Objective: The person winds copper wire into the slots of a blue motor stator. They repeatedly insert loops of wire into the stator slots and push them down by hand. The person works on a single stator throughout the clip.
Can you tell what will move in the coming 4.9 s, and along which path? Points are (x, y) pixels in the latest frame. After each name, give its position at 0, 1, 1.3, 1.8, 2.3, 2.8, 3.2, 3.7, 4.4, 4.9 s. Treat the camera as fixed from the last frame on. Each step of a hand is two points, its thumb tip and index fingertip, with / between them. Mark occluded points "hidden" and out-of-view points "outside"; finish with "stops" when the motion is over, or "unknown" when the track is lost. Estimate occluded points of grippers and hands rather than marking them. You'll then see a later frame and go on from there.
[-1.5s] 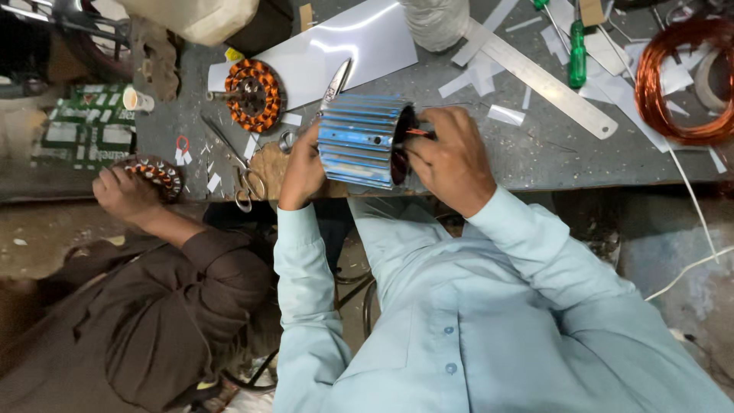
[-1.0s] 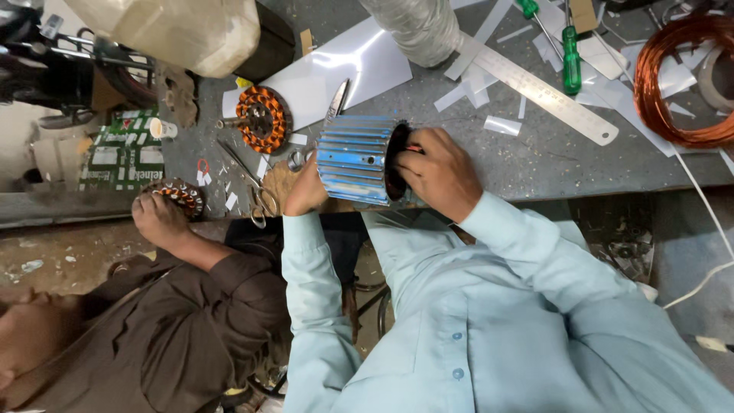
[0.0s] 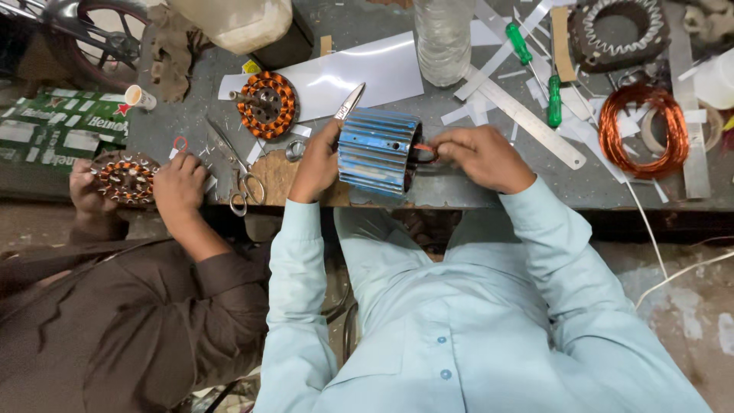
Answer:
blue finned motor stator: (377, 153) (378, 149) (379, 150) (380, 149) (390, 142) (389, 155) (394, 156) (384, 155) (384, 158) (383, 151)
small copper wire winding loop: (424, 153) (423, 149) (426, 149) (427, 150) (427, 147) hidden hidden hidden (434, 165) (425, 157)
left hand: (356, 146)/(355, 127) (354, 137)/(353, 125) (354, 139)/(352, 124) (355, 140)/(354, 123) (363, 145)/(364, 123) (369, 152)/(370, 142) (361, 153)/(356, 148) (348, 148)/(355, 146) (356, 158)/(355, 154) (352, 151)/(352, 141)
right hand: (442, 150)/(434, 147) (433, 141)/(435, 142) (457, 129)/(455, 129) (464, 138)/(454, 131) (425, 154)/(431, 143) (436, 170)/(429, 155) (444, 170)/(444, 158) (437, 161)/(432, 152) (577, 182)/(574, 173) (434, 183)/(436, 154)

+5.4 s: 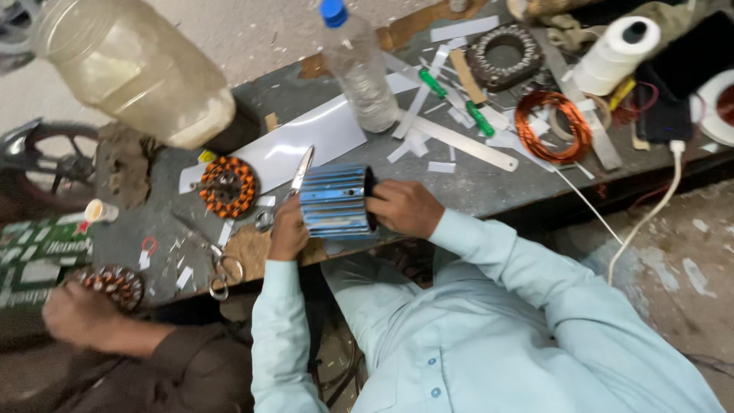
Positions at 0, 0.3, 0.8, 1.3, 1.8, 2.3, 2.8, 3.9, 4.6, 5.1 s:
blue finned motor stator: (337, 201) (342, 198) (344, 202) (339, 227) (345, 225) (323, 235) (322, 227) stops
small copper wire winding loop: hidden hidden hidden (374, 221) (382, 222) (369, 222) (356, 222) stops
left hand: (320, 211)/(323, 203) (317, 209)/(326, 198) (329, 211)/(332, 203) (317, 226)/(327, 223) (322, 226)/(331, 211) (306, 232)/(311, 222) (309, 230)/(311, 220) (305, 216)/(307, 206) (310, 207)/(302, 189) (305, 210)/(298, 188)
right hand: (377, 210)/(369, 203) (384, 195)/(385, 190) (381, 208)/(380, 208) (374, 224)/(376, 226) (387, 216)/(383, 208) (360, 219)/(356, 212) (363, 212)/(354, 206) (365, 213)/(361, 202) (367, 216)/(366, 214) (364, 217)/(362, 208)

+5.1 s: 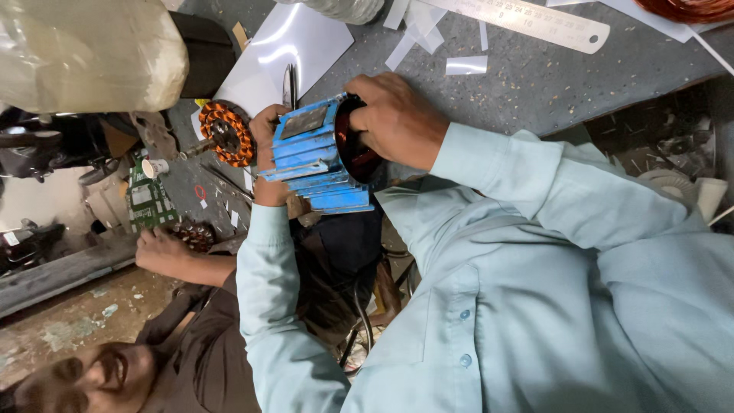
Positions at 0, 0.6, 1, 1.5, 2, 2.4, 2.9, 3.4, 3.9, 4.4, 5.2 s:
blue finned motor stator: (320, 153) (320, 152) (317, 151) (314, 151) (326, 145) (321, 145) (320, 143) (324, 143) (329, 134) (316, 142) (319, 144)
small copper wire winding loop: (351, 142) (352, 149) (353, 149) (350, 135) hidden hidden hidden hidden (373, 114) hidden hidden
left hand: (307, 134)/(289, 111) (310, 139)/(295, 113) (308, 141)/(302, 116) (317, 149)/(308, 113) (304, 125)/(299, 91) (301, 123)/(288, 87) (304, 130)/(299, 102) (306, 128)/(289, 92) (313, 123)/(301, 90) (308, 130)/(299, 98) (301, 134)/(293, 103)
right hand: (363, 139)/(356, 129) (366, 140)/(368, 131) (366, 131)/(369, 125) (362, 144)/(354, 128) (366, 126)/(358, 117) (362, 131)/(351, 119) (356, 123)/(354, 114) (359, 125)/(349, 114) (291, 220)/(259, 238) (351, 121)/(340, 111) (352, 122)/(333, 111)

